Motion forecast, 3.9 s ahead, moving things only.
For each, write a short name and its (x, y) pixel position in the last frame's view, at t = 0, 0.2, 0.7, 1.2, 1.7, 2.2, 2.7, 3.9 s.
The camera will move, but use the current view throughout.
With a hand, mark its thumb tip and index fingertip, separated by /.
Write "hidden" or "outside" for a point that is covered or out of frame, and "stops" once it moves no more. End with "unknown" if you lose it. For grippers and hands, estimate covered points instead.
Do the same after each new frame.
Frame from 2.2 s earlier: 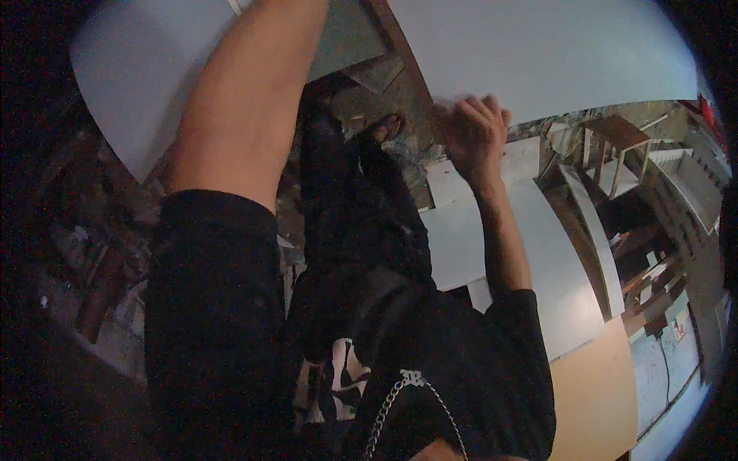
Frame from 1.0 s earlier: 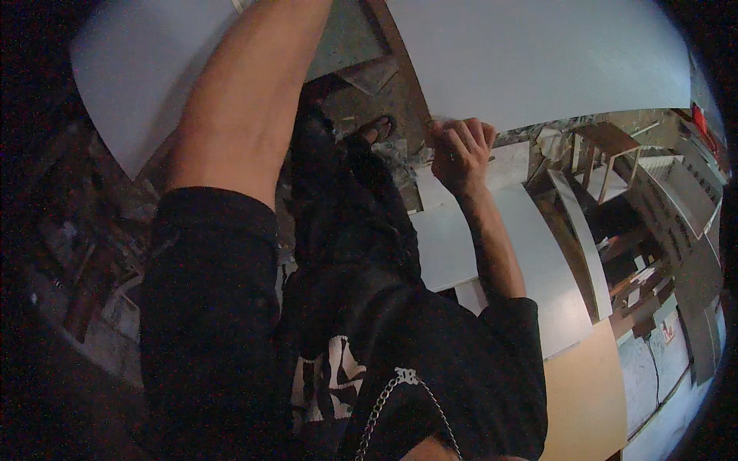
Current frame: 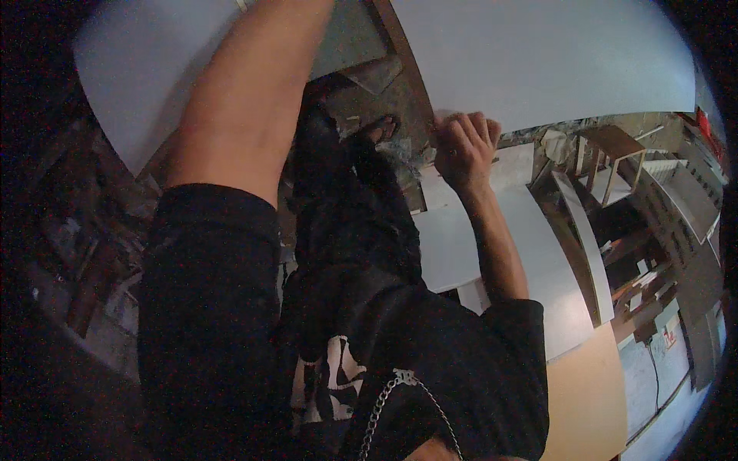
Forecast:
small hand-held scraper: (439, 119) (436, 108) (440, 128) (430, 101) (440, 124) (430, 80) (437, 89) (419, 49)
right hand: (440, 126)/(444, 129) (437, 119)/(442, 123) (444, 134)/(442, 132) (439, 113)/(440, 112) (438, 140)/(436, 123) (426, 88)/(438, 91) (431, 110)/(437, 89) (419, 48)/(422, 59)

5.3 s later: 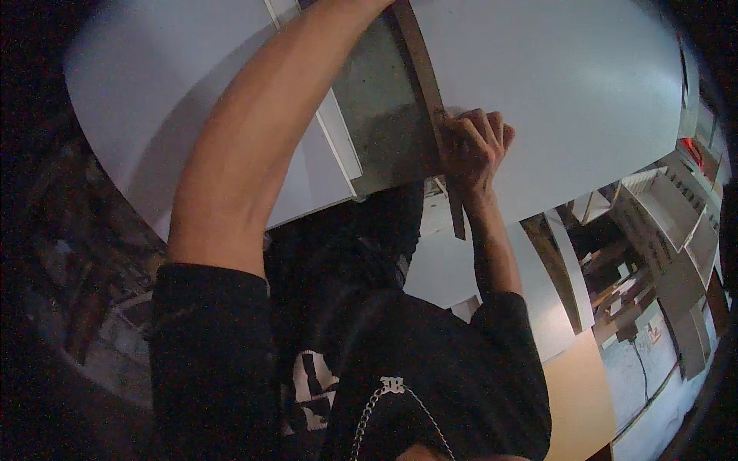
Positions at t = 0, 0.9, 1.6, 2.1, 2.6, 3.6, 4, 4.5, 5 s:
small hand-held scraper: (444, 116) (439, 112) (437, 111) (440, 93) (441, 94) (436, 104) (431, 112) (427, 37) outside
left hand: outside outside outside outside outside outside outside outside (446, 131)/(394, 109)
right hand: (442, 121)/(450, 128) (442, 116)/(448, 121) (439, 113)/(444, 120) (442, 99)/(448, 104) (441, 99)/(448, 109) (434, 104)/(443, 121) (430, 113)/(438, 125) (431, 44)/(438, 45) outside

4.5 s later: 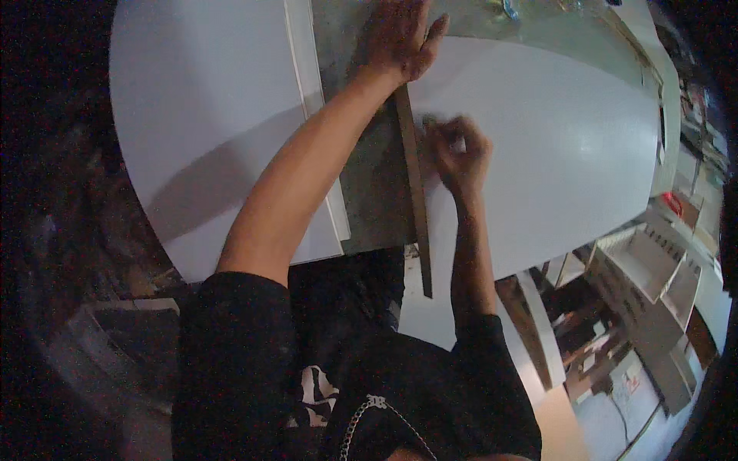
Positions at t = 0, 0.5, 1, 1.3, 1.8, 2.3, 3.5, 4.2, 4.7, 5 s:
small hand-held scraper: (429, 122) (375, 66) (390, 36) (403, 63) (401, 47) (400, 97) (406, 109) (425, 65) (404, 26) (417, 36)
left hand: (443, 18)/outside (432, 207)/(390, 185) (446, 206)/(416, 180) (446, 210)/(415, 183) (446, 203)/(414, 173) (444, 200)/(415, 169) (449, 212)/(448, 184) (448, 208)/(457, 182) (445, 214)/(455, 188) (450, 209)/(456, 182)
right hand: (431, 130)/(437, 131) (379, 74)/(383, 72) (393, 36)/(410, 41) (405, 69)/(415, 68) (397, 57)/(413, 61) (403, 92)/(420, 94) (415, 117)/(418, 109) (422, 59)/(439, 60) (405, 26)/(423, 38) (423, 41)/(429, 44)

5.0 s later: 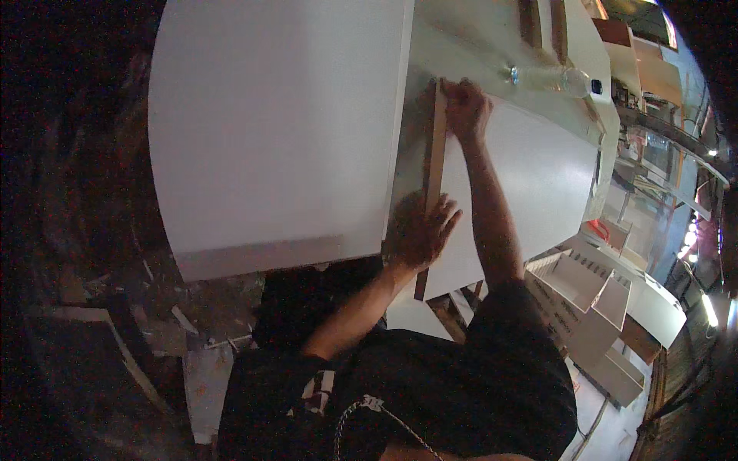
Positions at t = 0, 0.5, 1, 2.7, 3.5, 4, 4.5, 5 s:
small hand-held scraper: (444, 84) (431, 111) (467, 79) (478, 59) (443, 82) (442, 91) (447, 84) (443, 76)
right hand: (447, 89)/(452, 92) (435, 117)/(436, 116) (477, 82)/(470, 79) (480, 52)/(476, 57) (445, 86)/(455, 96) (441, 87)/(450, 93) (444, 87)/(455, 95) (444, 82)/(457, 91)

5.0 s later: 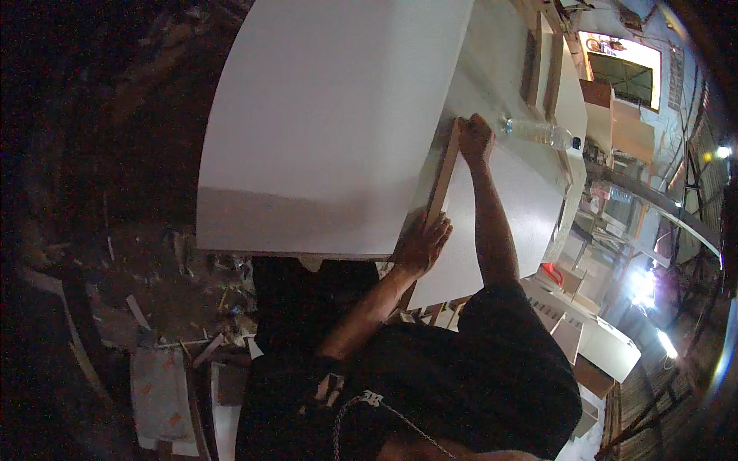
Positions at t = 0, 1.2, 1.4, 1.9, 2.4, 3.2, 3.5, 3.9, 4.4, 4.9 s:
small hand-held scraper: (460, 121) (463, 123) (464, 132) (464, 137) (465, 126) (471, 130) (460, 132) (473, 236) (426, 323) (404, 332)
left hand: (439, 239)/(447, 221) (438, 247)/(449, 227) (436, 247)/(448, 226) (436, 250)/(448, 228) (437, 249)/(449, 229) (435, 250)/(448, 230) (431, 251)/(444, 231) (430, 238)/(444, 224) (435, 215)/(440, 185) (473, 322)/(486, 318)
right hand: (460, 126)/(468, 135) (462, 127)/(465, 135) (458, 129)/(463, 137) (462, 132)/(466, 142) (460, 124)/(467, 130) (470, 127)/(472, 134) (460, 132)/(462, 137) (477, 238)/(476, 237) (430, 324)/(428, 324) (413, 331)/(411, 331)

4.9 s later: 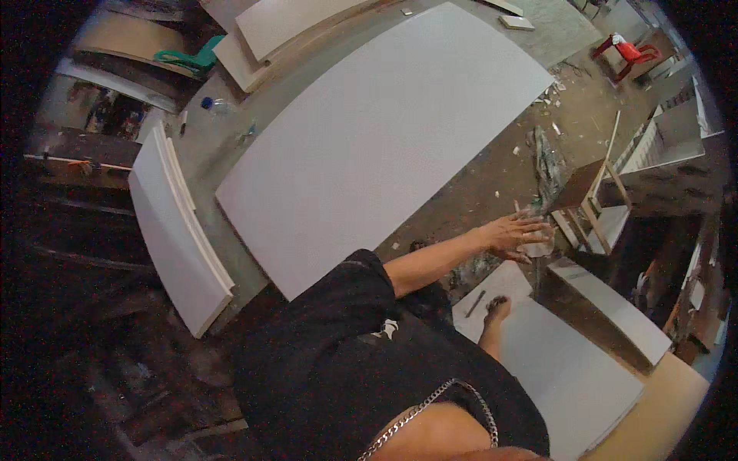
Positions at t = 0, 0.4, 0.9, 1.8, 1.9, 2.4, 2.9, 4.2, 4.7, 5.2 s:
large white laminated board with brown edge: (386, 138) (386, 138) (386, 138) (394, 128) (389, 135) (341, 206) (291, 240) (257, 241) (242, 212) (238, 209)
small hand-held scraper: (496, 303) (512, 306) (587, 138) hidden hidden hidden hidden hidden hidden hidden
left hand: (524, 238)/(539, 215) (343, 94)/(314, 99) (515, 140)/(517, 136) (348, 258)/(345, 252) (348, 264)/(345, 259) (292, 347)/(284, 338) (221, 375)/(218, 369) (161, 223)/(164, 222) (180, 211)/(180, 209) (174, 254)/(175, 251)
right hand: (509, 294)/(503, 296) (519, 297)/(512, 301) (591, 131)/(586, 135) (545, 68)/(547, 69) (547, 68)/(549, 69) (577, 118)/(581, 116) (557, 190)/(564, 185) (362, 360)/(375, 361) (306, 354)/(313, 354) (302, 370)/(314, 366)

